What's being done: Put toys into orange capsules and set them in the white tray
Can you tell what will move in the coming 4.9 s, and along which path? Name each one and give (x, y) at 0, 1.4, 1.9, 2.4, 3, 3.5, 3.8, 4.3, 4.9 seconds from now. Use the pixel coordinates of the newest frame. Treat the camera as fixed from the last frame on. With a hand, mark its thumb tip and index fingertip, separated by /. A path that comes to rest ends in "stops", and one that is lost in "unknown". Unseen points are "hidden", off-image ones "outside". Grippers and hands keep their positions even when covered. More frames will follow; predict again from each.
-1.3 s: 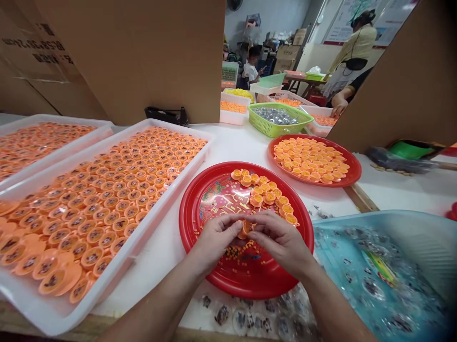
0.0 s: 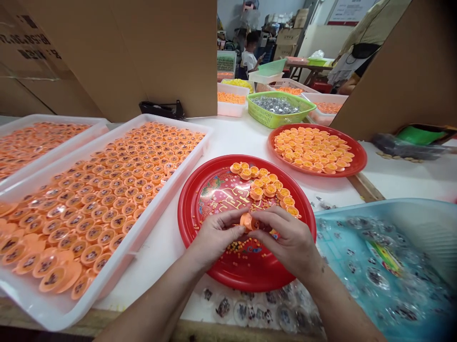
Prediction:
orange capsule: (247, 222) (49, 269) hidden hidden hidden hidden hidden hidden hidden
orange capsule: hidden hidden hidden hidden hidden (279, 224) (274, 224) (248, 225) (244, 230)
left hand: (249, 227)/(250, 210) (53, 277)/(71, 254) (56, 295)/(87, 279) (77, 277)/(107, 260) (291, 232)/(287, 218) (281, 231)/(278, 217) (277, 232)/(280, 221) (253, 235)/(250, 222) (250, 241)/(253, 229)

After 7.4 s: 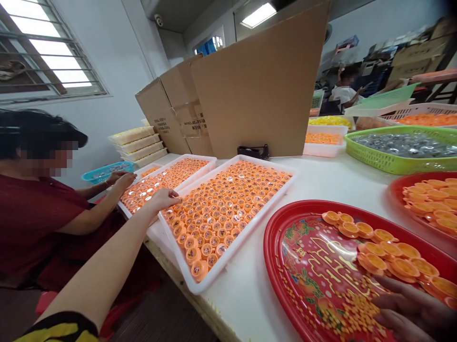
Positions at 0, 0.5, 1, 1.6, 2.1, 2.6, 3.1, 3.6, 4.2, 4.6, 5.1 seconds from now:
orange capsule: (371, 262) (371, 262) (371, 262) (364, 275) (356, 287) (356, 285) (349, 284) (358, 290) (363, 292) (356, 292) (358, 284)
clear printed capsule lid: hidden hidden hidden hidden hidden hidden outside (359, 288) (362, 291) hidden hidden
left hand: (183, 200)/(179, 198) (175, 204)/(177, 200) (182, 204)/(182, 202) (392, 279)/(370, 256) (361, 294)/(358, 286) (372, 306)/(361, 285) (363, 307)/(357, 284) (375, 307)/(379, 291) (359, 291)/(372, 282) (356, 292)/(371, 291) (359, 285)/(369, 280)

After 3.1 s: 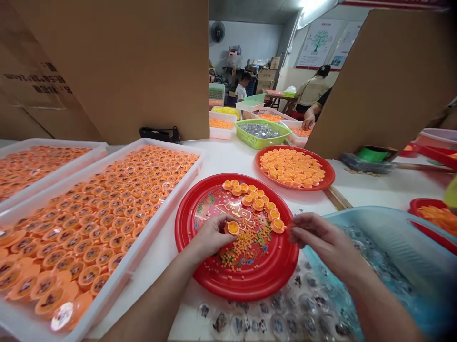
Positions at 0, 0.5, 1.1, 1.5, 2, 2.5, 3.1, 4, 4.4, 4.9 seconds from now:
orange capsule: (233, 228) (237, 230) (239, 230) (236, 232) (236, 226) (234, 226) (237, 225) (235, 223) (235, 224) (231, 244)
clear printed capsule lid: (291, 231) (236, 228) (238, 229) hidden hidden hidden hidden hidden hidden hidden
left hand: (239, 239)/(237, 225) (242, 236)/(245, 224) (237, 230)/(243, 220) (236, 231)/(243, 226) (236, 226)/(241, 220) (235, 227)/(241, 222) (234, 227)/(240, 217) (239, 229)/(239, 219) (239, 231)/(238, 224) (224, 251)/(232, 238)
right hand: (294, 228)/(291, 224) (241, 227)/(238, 223) (245, 235)/(239, 228) (240, 235)/(236, 231) (242, 231)/(236, 223) (240, 230)/(233, 225) (240, 229)/(236, 221) (239, 230)/(238, 215) (239, 229)/(239, 227) (236, 242)/(231, 231)

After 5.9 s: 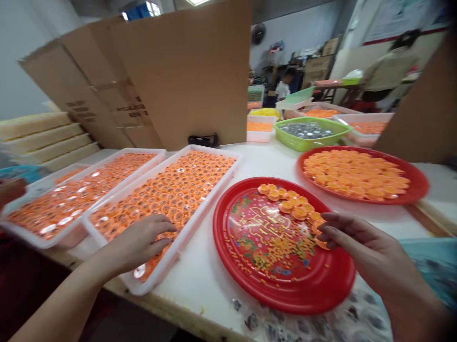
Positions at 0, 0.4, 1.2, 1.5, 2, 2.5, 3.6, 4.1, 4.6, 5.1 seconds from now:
orange capsule: hidden hidden (270, 230) (264, 224) (264, 224) (261, 225) (274, 236) (276, 237) (277, 235) (275, 233)
clear printed capsule lid: hidden hidden hidden hidden hidden (323, 235) (274, 236) (277, 236) hidden hidden
left hand: (176, 236)/(184, 235) (288, 213)/(288, 199) (285, 240)/(276, 225) (271, 225)/(269, 215) (258, 220)/(264, 214) (259, 221)/(262, 219) (271, 231)/(280, 229) (277, 230)/(277, 231) (283, 235)/(283, 231) (279, 233)/(281, 226)
right hand: (329, 228)/(325, 219) (411, 279)/(406, 266) (406, 289)/(404, 284) (406, 285)/(412, 287) (412, 275)/(421, 274) (327, 243)/(327, 234) (282, 242)/(273, 231) (284, 242)/(277, 230) (283, 241)/(279, 231) (282, 238)/(280, 232)

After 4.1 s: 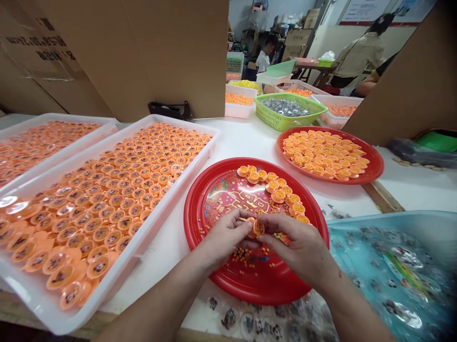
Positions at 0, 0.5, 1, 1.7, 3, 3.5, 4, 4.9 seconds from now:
left hand: (258, 221)/(257, 220) (264, 226)/(264, 219) (260, 224)/(261, 214) (261, 225)/(263, 213) (258, 225)/(259, 220) (115, 211)/(122, 201) (82, 256)/(99, 245) (298, 225)/(308, 218)
right hand: (265, 233)/(258, 220) (263, 232)/(260, 221) (264, 229)/(262, 223) (262, 231)/(262, 218) (258, 230)/(258, 220) (267, 228)/(266, 208) (264, 228)/(262, 209) (407, 266)/(398, 258)

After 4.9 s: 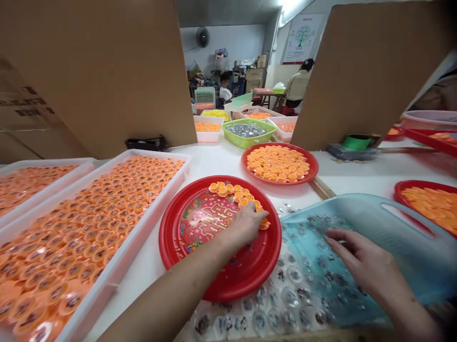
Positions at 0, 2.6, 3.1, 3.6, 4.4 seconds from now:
orange capsule: (264, 224) hidden hidden (215, 224) (219, 225)

